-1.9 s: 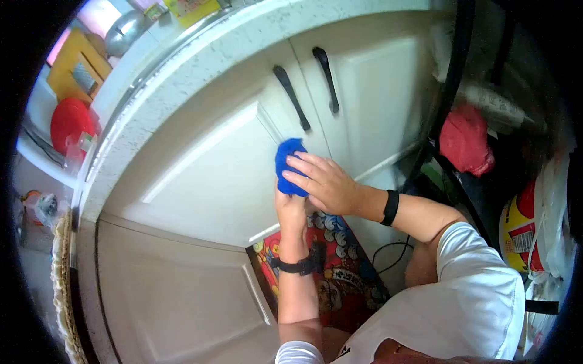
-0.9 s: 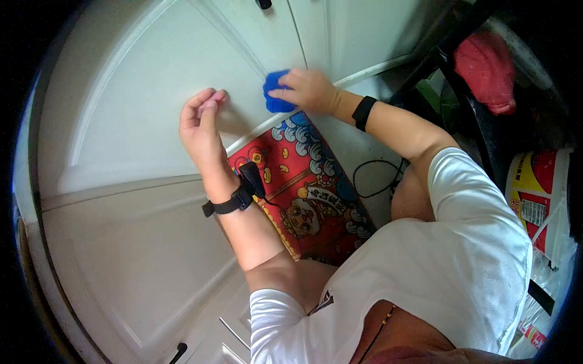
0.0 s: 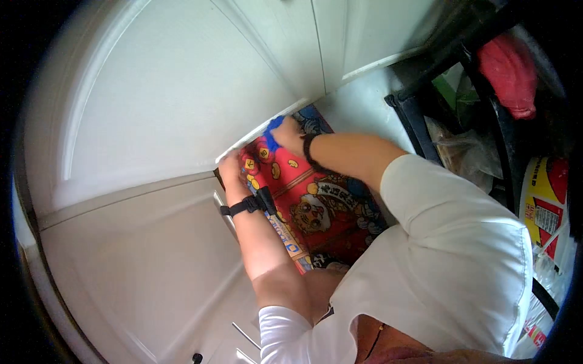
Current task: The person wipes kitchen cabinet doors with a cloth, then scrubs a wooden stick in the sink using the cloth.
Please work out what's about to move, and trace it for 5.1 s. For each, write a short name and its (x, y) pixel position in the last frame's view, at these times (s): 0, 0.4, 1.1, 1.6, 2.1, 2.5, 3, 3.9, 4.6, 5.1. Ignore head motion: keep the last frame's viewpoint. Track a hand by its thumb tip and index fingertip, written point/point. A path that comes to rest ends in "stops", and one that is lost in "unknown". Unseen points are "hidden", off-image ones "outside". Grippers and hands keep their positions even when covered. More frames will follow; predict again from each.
blue cleaning cloth: (274, 133) (278, 126) (300, 114) (302, 106) (302, 107) (286, 117) (120, 313) (103, 283) outside (359, 76)
left hand: (234, 148)/(236, 149) (244, 140)/(246, 138) (232, 125)/(235, 134) (234, 125)/(234, 128) (234, 121)/(233, 124) (230, 125)/(231, 130) (202, 133)/(209, 134) (221, 129)/(223, 140) (238, 103)/(240, 97) (247, 103)/(250, 98)
right hand: (270, 128)/(278, 125) (276, 118)/(284, 117) (297, 115)/(291, 110) (301, 98)/(298, 97) (302, 98)/(300, 97) (285, 105)/(284, 103) (143, 307)/(111, 317) (126, 283)/(110, 296) outside (364, 81)/(359, 76)

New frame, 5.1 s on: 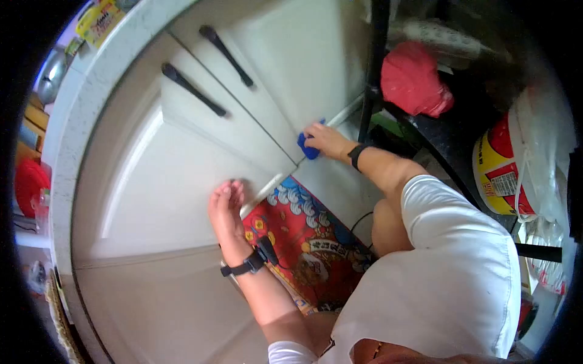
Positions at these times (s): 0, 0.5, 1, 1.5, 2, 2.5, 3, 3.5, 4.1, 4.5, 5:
blue cleaning cloth: (310, 143) (308, 130) (290, 37) (348, 70) (330, 54) (286, 27) outside (273, 15) (269, 112) (208, 133) (258, 165)
left hand: (225, 187)/(228, 183) (214, 195)/(215, 191) (207, 197)/(210, 192) (265, 176)/(260, 167) (286, 124)/(304, 119) (288, 117)/(309, 113) (285, 134)/(305, 130) (293, 127)/(314, 123) (276, 140)/(295, 129) (215, 154)/(216, 140) (265, 172)/(267, 171)
right hand: (315, 146)/(309, 144) (307, 120)/(306, 118) (290, 61)/(283, 35) (338, 74)/(350, 64) (314, 65)/(323, 43) (265, 63)/(266, 31) (279, 11)/outside (264, 41)/(257, 16) (279, 129)/(265, 108) (228, 151)/(208, 140) (273, 176)/(260, 170)

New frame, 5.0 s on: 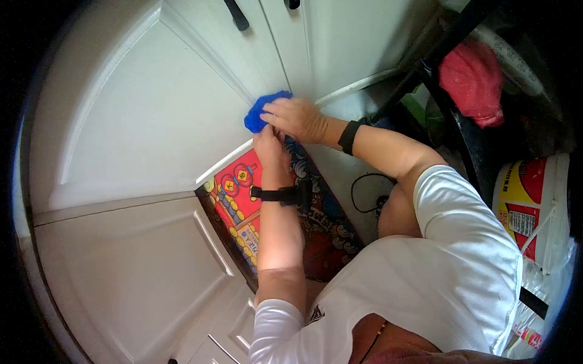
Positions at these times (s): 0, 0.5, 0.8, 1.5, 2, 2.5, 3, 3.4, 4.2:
blue cleaning cloth: (264, 111) (270, 134) (248, 147) (322, 102) (315, 110) (358, 88) (333, 102) (351, 91) (340, 97)
left hand: (269, 121)/(271, 120) (269, 138)/(273, 134) (246, 154)/(251, 150) (317, 102)/(322, 100) (305, 118)/(311, 115) (351, 91)/(355, 88) (330, 112)/(333, 106) (345, 100)/(349, 95) (289, 123)/(291, 110)
right hand: (278, 128)/(265, 116) (281, 141)/(272, 131) (257, 159)/(251, 150) (328, 112)/(324, 103) (319, 116)/(320, 106) (364, 91)/(367, 88) (342, 101)/(342, 99) (354, 92)/(358, 94) (343, 95)/(347, 96)

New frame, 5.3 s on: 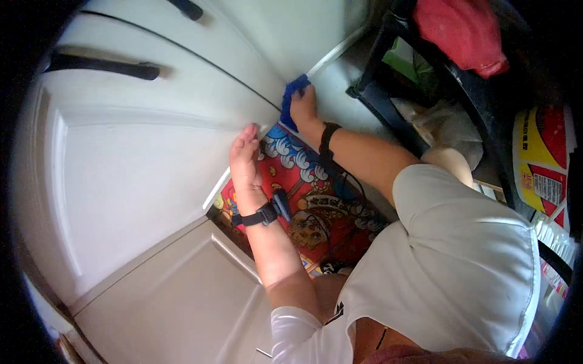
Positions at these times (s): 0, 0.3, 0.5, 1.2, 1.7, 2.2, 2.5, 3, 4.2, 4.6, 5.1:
blue cleaning cloth: (292, 100) (289, 109) (285, 113) (279, 127) (258, 141) (274, 116) (251, 108) (95, 166) (83, 238) (77, 312) (94, 329)
left hand: (252, 138)/(252, 127) (237, 166)/(232, 154) (236, 162)/(232, 152) (253, 167)/(247, 159) (230, 194)/(221, 186) (230, 184)/(222, 173) (221, 175)/(218, 170) (211, 172)/(207, 158) (96, 257)/(84, 251) (90, 317)/(83, 312) (109, 338)/(102, 325)
right hand: (296, 89)/(300, 87) (288, 103)/(292, 101) (285, 102)/(289, 100) (276, 119)/(281, 117) (257, 134)/(260, 131) (273, 108)/(273, 107) (252, 100)/(256, 95) (95, 155)/(74, 138) (112, 238)/(89, 249) (87, 310)/(73, 314) (99, 331)/(88, 333)

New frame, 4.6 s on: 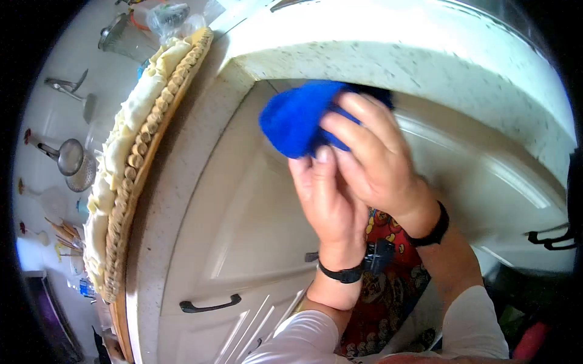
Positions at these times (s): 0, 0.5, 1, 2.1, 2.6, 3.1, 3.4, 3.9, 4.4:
blue cleaning cloth: (314, 116) (266, 132) (222, 221) (170, 333) (151, 363) (124, 355) (121, 360) (123, 358) outside
left hand: (320, 149)/(307, 122) (264, 163)/(274, 144) (217, 257)/(233, 232) (168, 342)/(172, 333) outside/(156, 360) outside outside outside outside
right hand: (337, 147)/(329, 118) (277, 149)/(260, 125) (226, 257)/(209, 238) (171, 343)/(161, 329) outside/(147, 355) outside/(122, 349) outside/(116, 353) outside/(120, 354) outside

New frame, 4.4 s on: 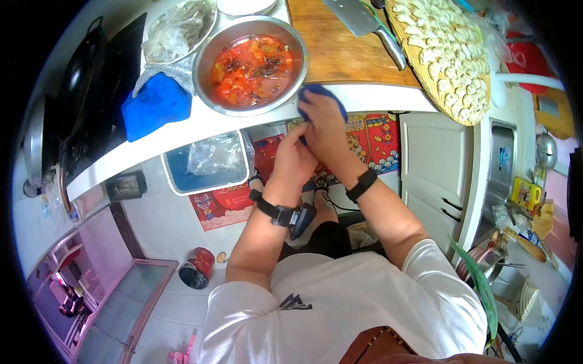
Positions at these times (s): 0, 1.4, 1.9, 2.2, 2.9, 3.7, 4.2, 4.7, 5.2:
blue cleaning cloth: (320, 105) (181, 144) (147, 152) (134, 156) (169, 149) (392, 92) (353, 97) (220, 131) (192, 177)
left hand: (301, 124)/(311, 114) (193, 163)/(197, 149) (155, 172)/(156, 163) (144, 178)/(146, 164) (181, 162)/(188, 145) (394, 108)/(398, 109) (342, 119)/(346, 115) (224, 156)/(227, 148) (181, 180)/(197, 171)
right hand: (310, 120)/(303, 103) (195, 157)/(179, 145) (157, 171)/(143, 159) (143, 178)/(131, 164) (180, 167)/(169, 158) (393, 103)/(395, 87) (348, 113)/(345, 94) (225, 150)/(210, 133) (204, 181)/(186, 172)

